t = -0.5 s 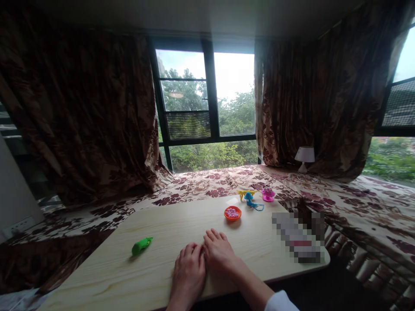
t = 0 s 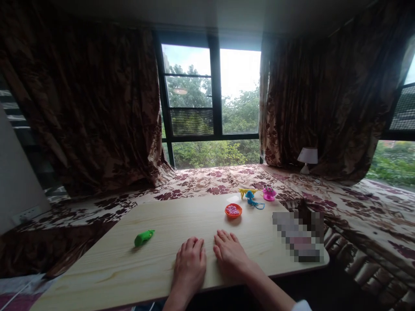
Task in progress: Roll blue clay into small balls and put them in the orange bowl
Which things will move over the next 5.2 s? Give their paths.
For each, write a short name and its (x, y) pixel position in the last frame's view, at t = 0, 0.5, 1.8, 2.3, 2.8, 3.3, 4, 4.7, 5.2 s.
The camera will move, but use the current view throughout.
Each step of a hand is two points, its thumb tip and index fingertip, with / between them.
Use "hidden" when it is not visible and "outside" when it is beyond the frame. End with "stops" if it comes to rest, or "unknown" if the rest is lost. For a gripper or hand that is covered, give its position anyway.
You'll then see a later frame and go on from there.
blue clay roll: hidden (228, 273) (242, 237) (243, 236) (228, 235) (222, 245) (217, 246) stops
left hand: (203, 249)/(206, 241) (202, 249)/(206, 241) (211, 247)/(213, 238) (248, 236)/(242, 229) (225, 239)/(230, 230) (217, 246)/(223, 238) (217, 250)/(218, 241) (215, 250)/(217, 245) (210, 248)/(213, 248)
right hand: (216, 247)/(214, 236) (230, 281)/(223, 258) (239, 211)/(239, 207) (239, 210)/(240, 206) (259, 200)/(254, 197) (273, 226)/(264, 218) (303, 232)/(295, 224) (232, 237)/(223, 231) (220, 228)/(216, 229)

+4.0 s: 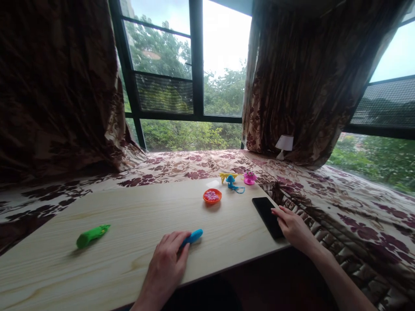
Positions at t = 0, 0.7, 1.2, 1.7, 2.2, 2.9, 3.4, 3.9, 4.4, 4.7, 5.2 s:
blue clay roll: (192, 238) (193, 238) (191, 240) hidden hidden (172, 248) (174, 244) (168, 253) (187, 268) (172, 244) (188, 259)
left hand: (190, 244)/(193, 234) (188, 244)/(190, 238) (181, 244)/(186, 242) (141, 247)/(148, 234) (142, 246)/(148, 233) (138, 251)/(149, 236) (139, 252)/(150, 238) stops
right hand: (281, 216)/(274, 209) (209, 228)/(199, 223) (194, 219)/(190, 220) (166, 242)/(176, 219) (161, 245)/(171, 221) (160, 236)/(170, 216) (164, 229)/(172, 213) (160, 255)/(164, 235) (152, 294)/(155, 260) (165, 232)/(171, 217) (155, 280)/(157, 252)

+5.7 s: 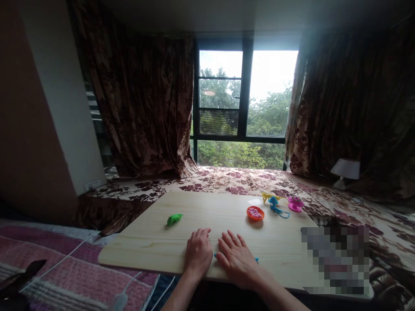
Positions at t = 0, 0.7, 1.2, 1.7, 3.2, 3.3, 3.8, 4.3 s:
blue clay roll: (236, 258) (235, 261) (221, 244) (236, 257) (245, 243) (248, 245) (250, 244) (252, 246)
left hand: (206, 238)/(212, 231) (206, 238)/(212, 231) (206, 237)/(212, 230) (206, 237)/(211, 229) (241, 218)/(237, 208) (246, 227)/(239, 216) (249, 228)/(240, 218) (249, 230)/(240, 220)
right hand: (218, 257)/(218, 240) (218, 257)/(218, 239) (219, 233)/(222, 222) (219, 257)/(219, 240) (261, 244)/(253, 233) (265, 240)/(257, 229) (279, 235)/(274, 225) (278, 233)/(274, 225)

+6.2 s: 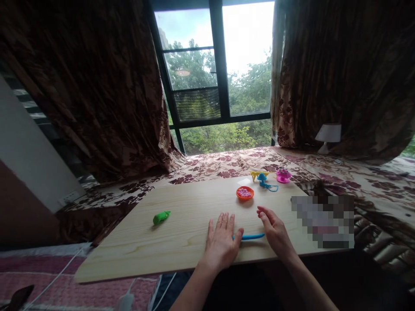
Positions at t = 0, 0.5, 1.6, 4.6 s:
blue clay roll: (245, 238) (244, 229) (234, 221) (228, 226)
left hand: (240, 232)/(235, 216) (237, 219)/(232, 206) (222, 226)/(224, 225) unknown
right hand: (262, 213)/(259, 207) (261, 213)/(257, 207) (259, 217)/(254, 208) (229, 237)/(227, 222)

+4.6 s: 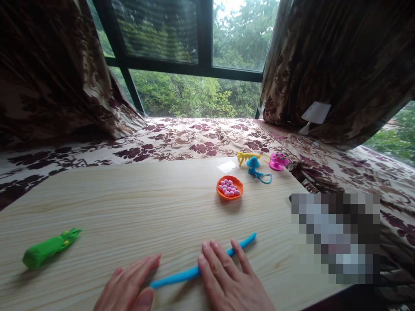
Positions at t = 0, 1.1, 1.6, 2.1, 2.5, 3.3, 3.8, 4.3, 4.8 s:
blue clay roll: (201, 270) hidden (219, 281) (208, 283) (208, 281) (215, 297) outside outside (219, 289)

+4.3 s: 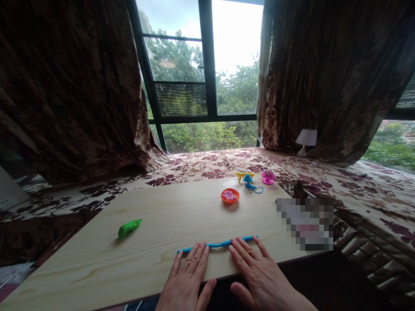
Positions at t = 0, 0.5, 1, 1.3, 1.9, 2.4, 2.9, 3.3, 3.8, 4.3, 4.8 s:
blue clay roll: (218, 245) (220, 237) (201, 223) (193, 233) (193, 232) (192, 235) (198, 233) (200, 233) (198, 235) stops
small blue clay piece: hidden hidden hidden hidden hidden hidden (231, 214) (228, 218) (224, 224) stops
small blue clay piece: hidden hidden hidden hidden hidden hidden hidden hidden (226, 208) (214, 218) (214, 220)
left hand: (211, 275)/(213, 244) (231, 233)/(233, 222) (226, 231)/(233, 223) (227, 229)/(233, 226) (224, 230)/(229, 224) (224, 228)/(226, 226) (221, 230)/(223, 229) (218, 229)/(220, 224) (215, 231)/(216, 231) (208, 233)/(211, 225) (211, 231)/(211, 233)
right hand: (232, 279)/(226, 244) (251, 218)/(247, 217) (234, 231)/(233, 230) (233, 224)/(230, 228) (246, 220)/(239, 216) (230, 230)/(225, 227) (231, 217)/(227, 214) (225, 231)/(219, 223) (230, 208)/(227, 208) (220, 218)/(211, 212) (218, 224)/(216, 226)

